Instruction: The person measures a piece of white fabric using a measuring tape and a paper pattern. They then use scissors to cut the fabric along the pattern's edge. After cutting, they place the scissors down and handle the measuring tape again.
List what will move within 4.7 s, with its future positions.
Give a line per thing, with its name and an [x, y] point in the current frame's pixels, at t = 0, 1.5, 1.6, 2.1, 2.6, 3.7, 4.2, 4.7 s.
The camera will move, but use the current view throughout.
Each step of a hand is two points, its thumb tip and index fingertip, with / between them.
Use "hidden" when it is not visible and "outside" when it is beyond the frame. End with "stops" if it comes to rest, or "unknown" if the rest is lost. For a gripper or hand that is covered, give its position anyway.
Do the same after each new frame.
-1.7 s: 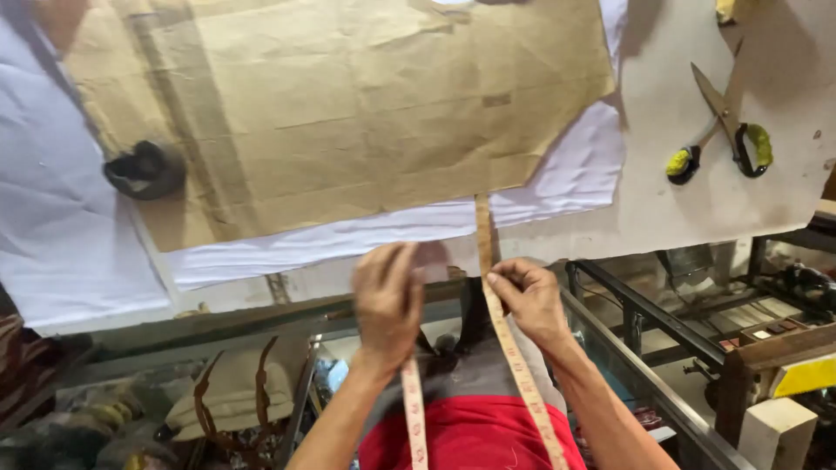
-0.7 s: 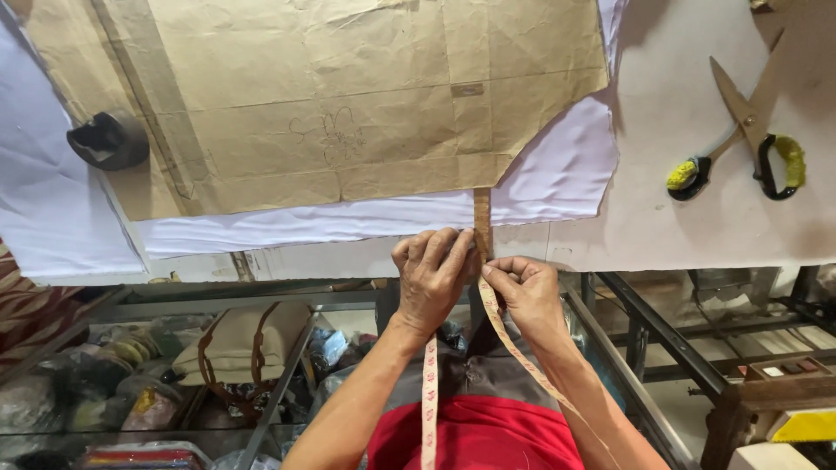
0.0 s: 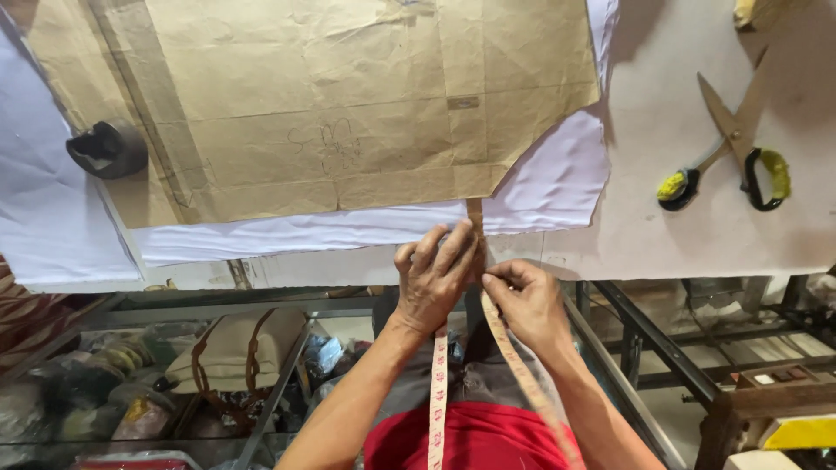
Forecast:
brown paper pattern: [320, 104] [323, 87] stops
measuring tape: [496, 324] [496, 293] [496, 293] [496, 292] [496, 294] [496, 294] [496, 295] [513, 299]
left hand: [473, 246]/[477, 237] [481, 252]/[478, 238] [481, 252]/[478, 239] [481, 252]/[478, 240] [479, 250]/[477, 239] [480, 251]/[477, 239] [480, 252]/[477, 239] [484, 266]/[481, 254]
right hand: [487, 278]/[488, 275] [566, 19]/[583, 20] [566, 18]/[578, 14] [564, 15]/[577, 6] [558, 18]/[580, 13] [555, 13]/[579, 6] [555, 16]/[581, 8] [551, 16]/outside

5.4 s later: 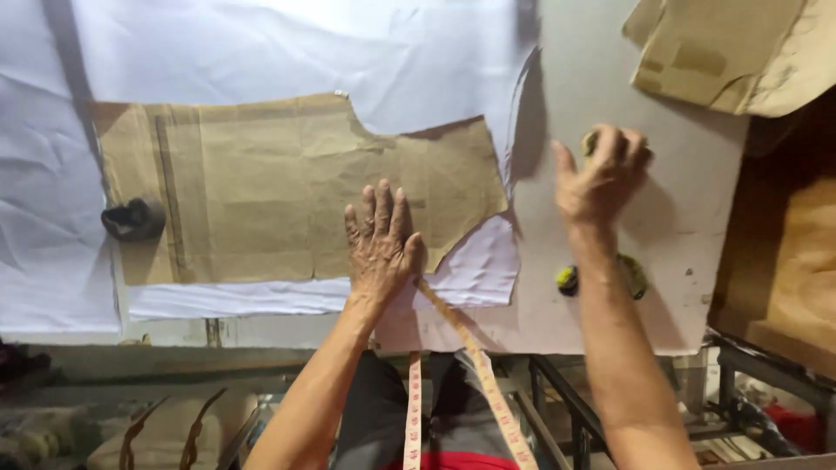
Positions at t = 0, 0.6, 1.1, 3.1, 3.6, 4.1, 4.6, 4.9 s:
round stone weight: [601, 146] [600, 144] [434, 193] [446, 184] stops
left hand: [421, 235]/[401, 194] [421, 233]/[403, 190] [422, 234]/[398, 192] [155, 240]/[135, 237] [127, 287]/[86, 282] [494, 220]/[509, 196] [495, 224]/[513, 205] [495, 271]/[508, 249]
right hand: [555, 152]/[595, 137] [581, 159]/[609, 120] [425, 214]/[438, 163] [441, 222]/[453, 177] [451, 214]/[462, 156] [513, 233]/[538, 191] [592, 248]/[618, 214] [602, 273]/[635, 246]

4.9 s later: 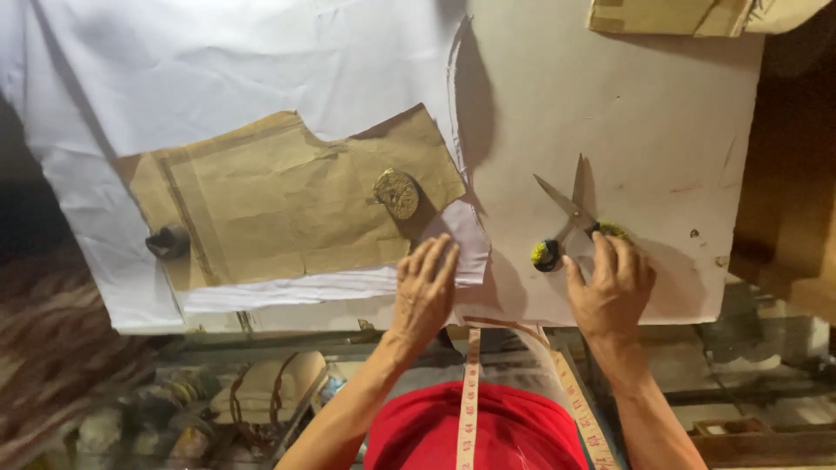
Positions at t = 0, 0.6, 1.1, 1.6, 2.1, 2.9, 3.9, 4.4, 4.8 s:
scissors with yellow and black handles: [579, 219] [585, 228] [573, 281] [538, 245] [534, 240] [520, 244] [506, 242] [508, 244] [493, 248]
large white fabric: [248, 85] [248, 85] [248, 85] [248, 85] [248, 85] [248, 85] [286, 164] [265, 171] [262, 172]
left hand: [447, 271]/[457, 249] [442, 334]/[444, 316] [449, 338]/[449, 328] [481, 300]/[448, 275] [486, 296]/[453, 271] [485, 294]/[451, 272] [459, 274]/[455, 275] [454, 280]/[449, 276] [452, 280]/[449, 276]
right hand: [567, 261]/[595, 232] [571, 268]/[592, 230] [568, 309]/[560, 276] [559, 269]/[532, 244] [555, 267]/[526, 241] [535, 265]/[510, 245] [512, 259]/[502, 253] [524, 268]/[501, 250] [506, 275]/[483, 254]

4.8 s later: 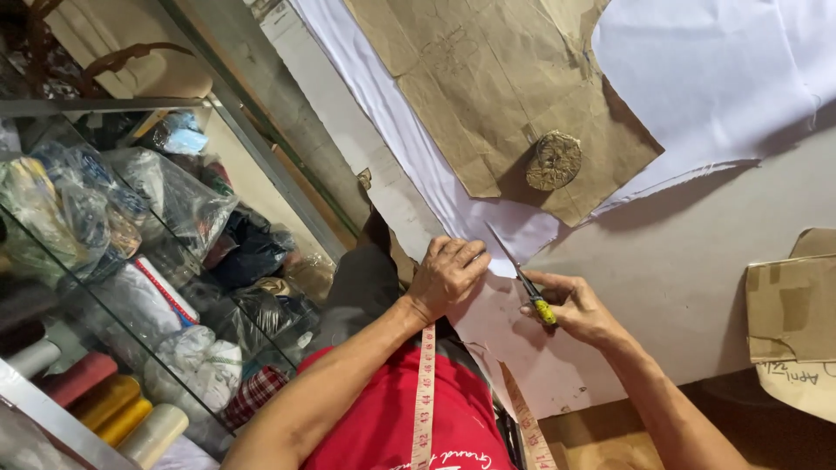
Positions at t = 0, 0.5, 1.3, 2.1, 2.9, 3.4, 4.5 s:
scissors with yellow and black handles: [526, 282] [522, 278] [514, 270] stops
large white fabric: [686, 81] [680, 74] [672, 70] [682, 70] stops
right hand: [522, 315]/[517, 276] [522, 302]/[512, 270] [510, 298]/[505, 263] stops

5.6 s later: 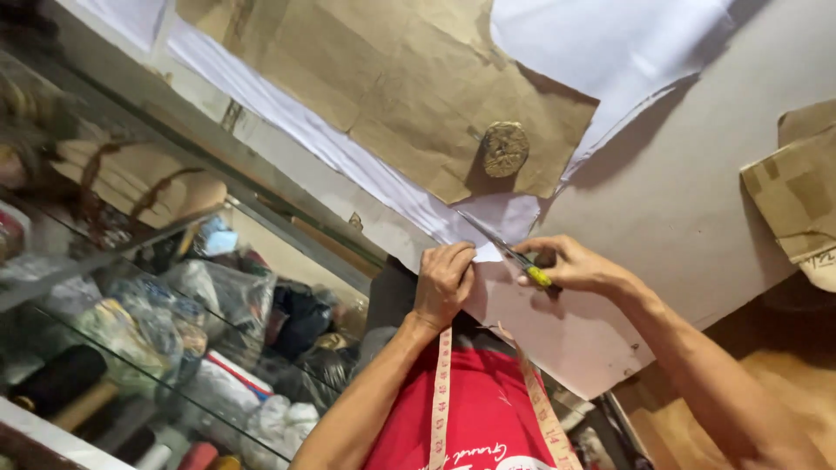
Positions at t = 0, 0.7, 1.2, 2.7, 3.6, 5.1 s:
scissors with yellow and black handles: [516, 256] [466, 313] [427, 296] [416, 230] [431, 234] [441, 215]
large white fabric: [601, 46] [584, 45] outside outside outside outside
left hand: [472, 264]/[476, 255] [457, 251]/[462, 242] [384, 203]/[395, 198] [416, 141]/[433, 133] [439, 125]/[455, 119] [444, 117]/[463, 112]
right hand: [521, 287]/[510, 259] [448, 337]/[459, 304] [411, 309]/[420, 291] [393, 240]/[409, 233] [407, 226]/[415, 222] [412, 205]/[439, 206]

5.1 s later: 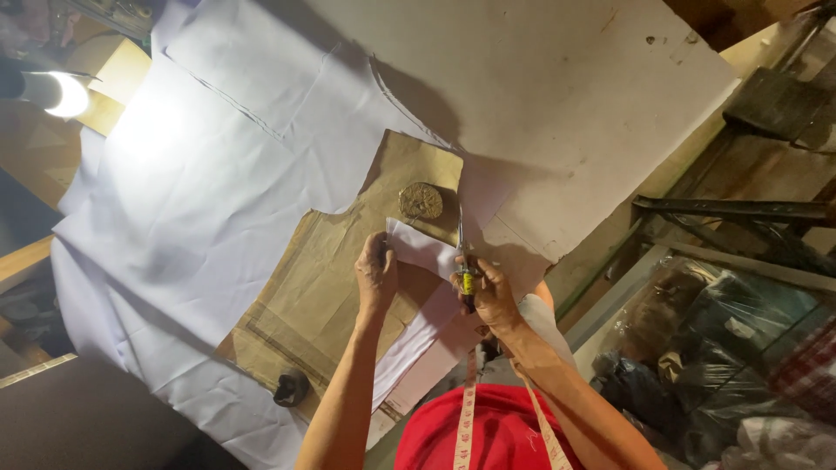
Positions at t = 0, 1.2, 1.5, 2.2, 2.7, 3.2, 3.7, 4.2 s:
scissors with yellow and black handles: [464, 257] [455, 241] [452, 240] [450, 232] [446, 228] [446, 215] [453, 217] [568, 162]
small white fabric scrap: hidden hidden hidden hidden hidden hidden [482, 192] [582, 142]
left hand: [387, 250]/[386, 233] [444, 184]/[457, 168] [442, 182]/[458, 164] [441, 182]/[455, 162] [441, 180]/[452, 159] [441, 178]/[450, 159] [441, 178]/[453, 159] [391, 252]/[374, 240]
right hand: [451, 283]/[457, 258] [437, 253]/[448, 243] [432, 256]/[445, 243] [432, 245]/[444, 234] [430, 235]/[441, 222] [431, 222]/[440, 209] [436, 225]/[446, 212] [568, 192]/[582, 160]

